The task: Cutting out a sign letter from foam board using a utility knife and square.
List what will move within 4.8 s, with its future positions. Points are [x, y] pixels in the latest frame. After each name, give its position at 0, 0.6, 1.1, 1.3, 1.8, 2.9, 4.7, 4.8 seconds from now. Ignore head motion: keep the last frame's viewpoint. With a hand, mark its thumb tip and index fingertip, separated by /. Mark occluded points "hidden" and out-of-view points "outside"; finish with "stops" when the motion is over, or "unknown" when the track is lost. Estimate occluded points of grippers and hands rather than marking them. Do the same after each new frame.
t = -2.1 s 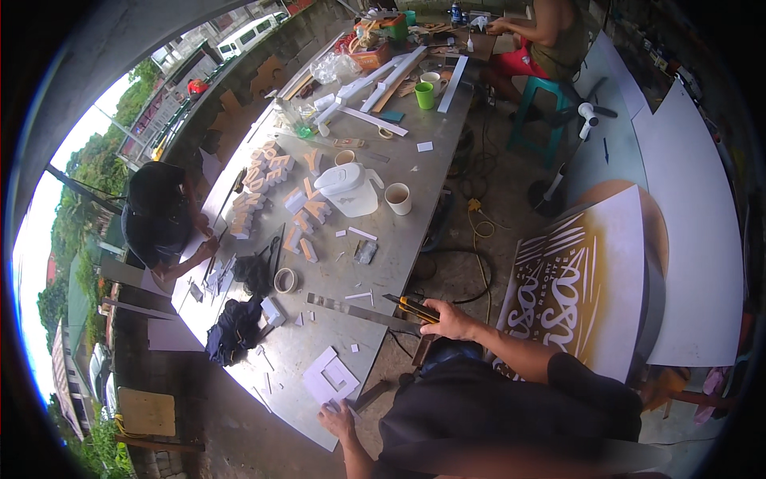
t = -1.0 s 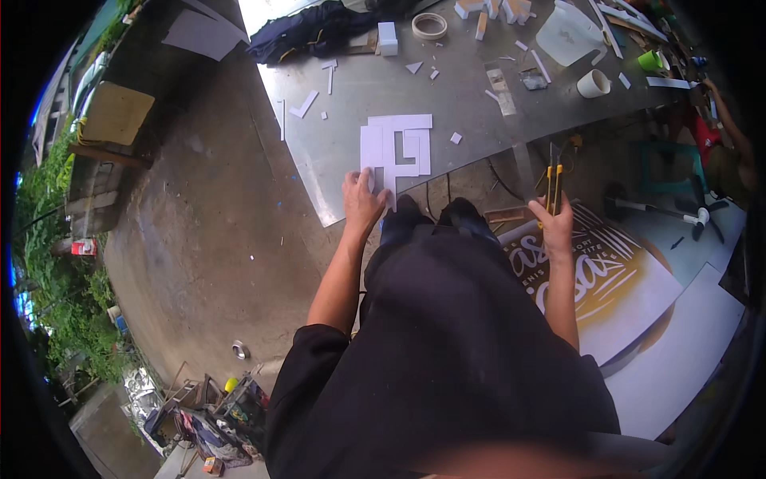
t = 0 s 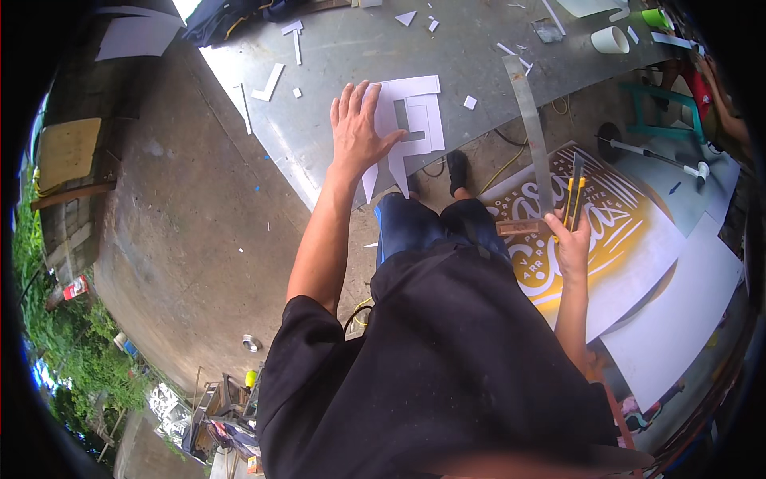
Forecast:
white foam board with cut-outs: [401, 123] [398, 122] [395, 123] [395, 123] [397, 126] [387, 124] [406, 102] [406, 102]
metal try square with brown handle: [537, 156] [535, 159] [521, 156] [520, 155] [511, 155] [517, 148] [432, 150] [427, 149]
yellow and black utility knife: [573, 199] [569, 206] [558, 200] [557, 199] [550, 195] [555, 172] [499, 173] [490, 169]
left hand: [402, 130]/[378, 85] [426, 124]/[424, 87] [399, 83]/[389, 64] [390, 84]/[380, 65] [406, 117]/[389, 83] [387, 161]/[350, 132] [396, 126]/[357, 98] [411, 127]/[372, 97]
right hand: [550, 215]/[559, 204] [546, 222]/[556, 213] [534, 218]/[545, 207] [534, 218]/[544, 210] [526, 214]/[536, 205] [530, 195]/[541, 187] [484, 197]/[488, 180] [475, 193]/[479, 179]

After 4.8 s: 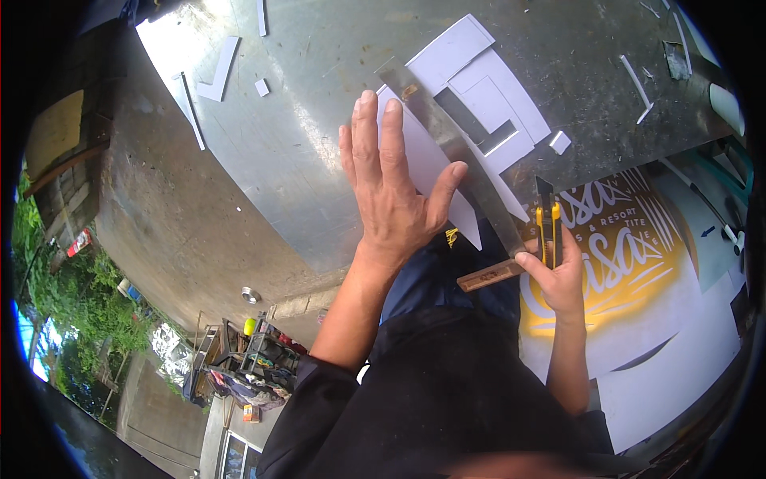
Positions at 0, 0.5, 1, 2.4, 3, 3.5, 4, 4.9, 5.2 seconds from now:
metal try square with brown handle: [469, 170] [459, 167] [440, 181] [515, 160] [444, 169] [444, 165] [442, 162] [441, 170] [441, 171]
yellow and black utility knife: [548, 225] [567, 220] [571, 275] [613, 266] [567, 238] [566, 232] [561, 232] [568, 235] [570, 234]
left hand: [456, 163]/[395, 104] [466, 168]/[404, 99] [418, 168]/[391, 116] [436, 163]/[380, 111] [428, 149]/[393, 102] [429, 143]/[393, 102] [424, 146]/[392, 100] [429, 142]/[389, 96] [433, 142]/[388, 97]
right hand: [521, 254]/[531, 233] [527, 238]/[544, 224] [517, 271]/[537, 272] [561, 271]/[586, 258] [520, 249]/[540, 251] [517, 246]/[538, 244] [515, 246]/[538, 241] [518, 249]/[537, 246] [521, 248]/[544, 239]

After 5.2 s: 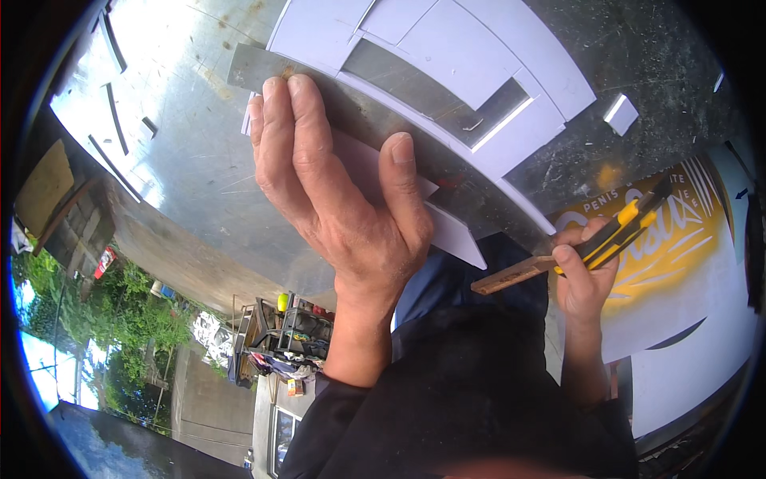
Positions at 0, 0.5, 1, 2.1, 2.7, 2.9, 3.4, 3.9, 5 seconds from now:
metal try square with brown handle: [431, 162] [433, 161] [435, 159] [438, 138] [437, 150] [437, 148] [449, 148] [436, 153] [438, 147]
left hand: [400, 130]/[301, 76] [402, 131]/[304, 80] [410, 135]/[309, 79] [413, 137]/[321, 77] [406, 135]/[318, 79] [400, 133]/[310, 78] unknown

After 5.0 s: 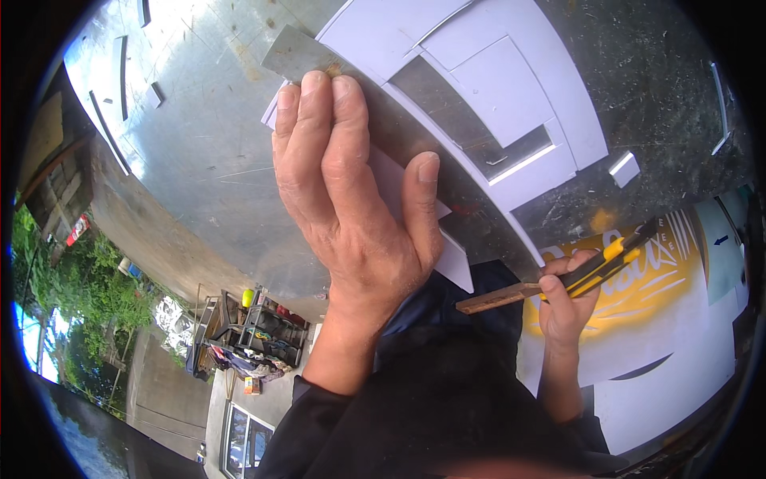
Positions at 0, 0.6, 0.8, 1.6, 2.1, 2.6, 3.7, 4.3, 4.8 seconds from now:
left hand: [426, 151]/[345, 80] [429, 152]/[350, 80] [428, 155]/[355, 84] [428, 156]/[360, 84] [422, 150]/[351, 79] unknown

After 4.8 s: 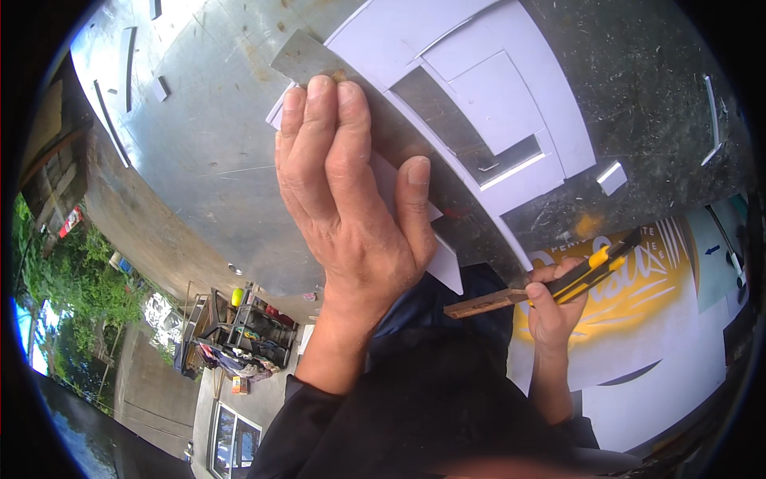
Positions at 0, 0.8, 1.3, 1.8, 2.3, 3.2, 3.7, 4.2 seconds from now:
metal try square with brown handle: [436, 172] [436, 176] [446, 168] [451, 185] [450, 189] [446, 174] stops
yellow and black utility knife: [591, 269] [590, 266] [598, 271] [633, 311] [633, 357] [454, 97] [425, 84] [399, 89]
left hand: [415, 155]/[350, 84] [417, 157]/[354, 86] [426, 154]/[394, 95] [459, 185]/[398, 99] [454, 170]/[400, 98] [455, 174]/[387, 99] stops
right hand: [526, 285]/[561, 271] [526, 283]/[559, 267] [549, 270]/[565, 272] [590, 301]/[589, 301] [592, 350]/[598, 347] [505, 183]/[487, 74] [478, 167]/[447, 61] [468, 165]/[420, 66]

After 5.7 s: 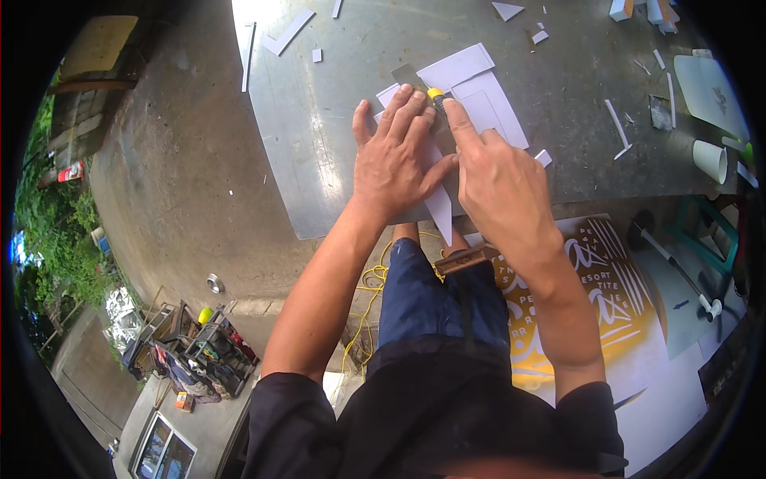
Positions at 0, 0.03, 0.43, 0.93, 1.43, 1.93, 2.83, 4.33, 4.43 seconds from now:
yellow and black utility knife: [442, 104] [443, 107] [456, 129] [474, 161] [485, 182] [490, 195] [488, 135] [462, 137] [466, 146]
right hand: [464, 151]/[454, 102] [466, 154]/[457, 104] [480, 179]/[470, 130] [498, 219]/[489, 160] [491, 234]/[498, 181] [511, 244]/[501, 192] [512, 190]/[505, 132] [484, 178]/[473, 131] [489, 189]/[479, 142]

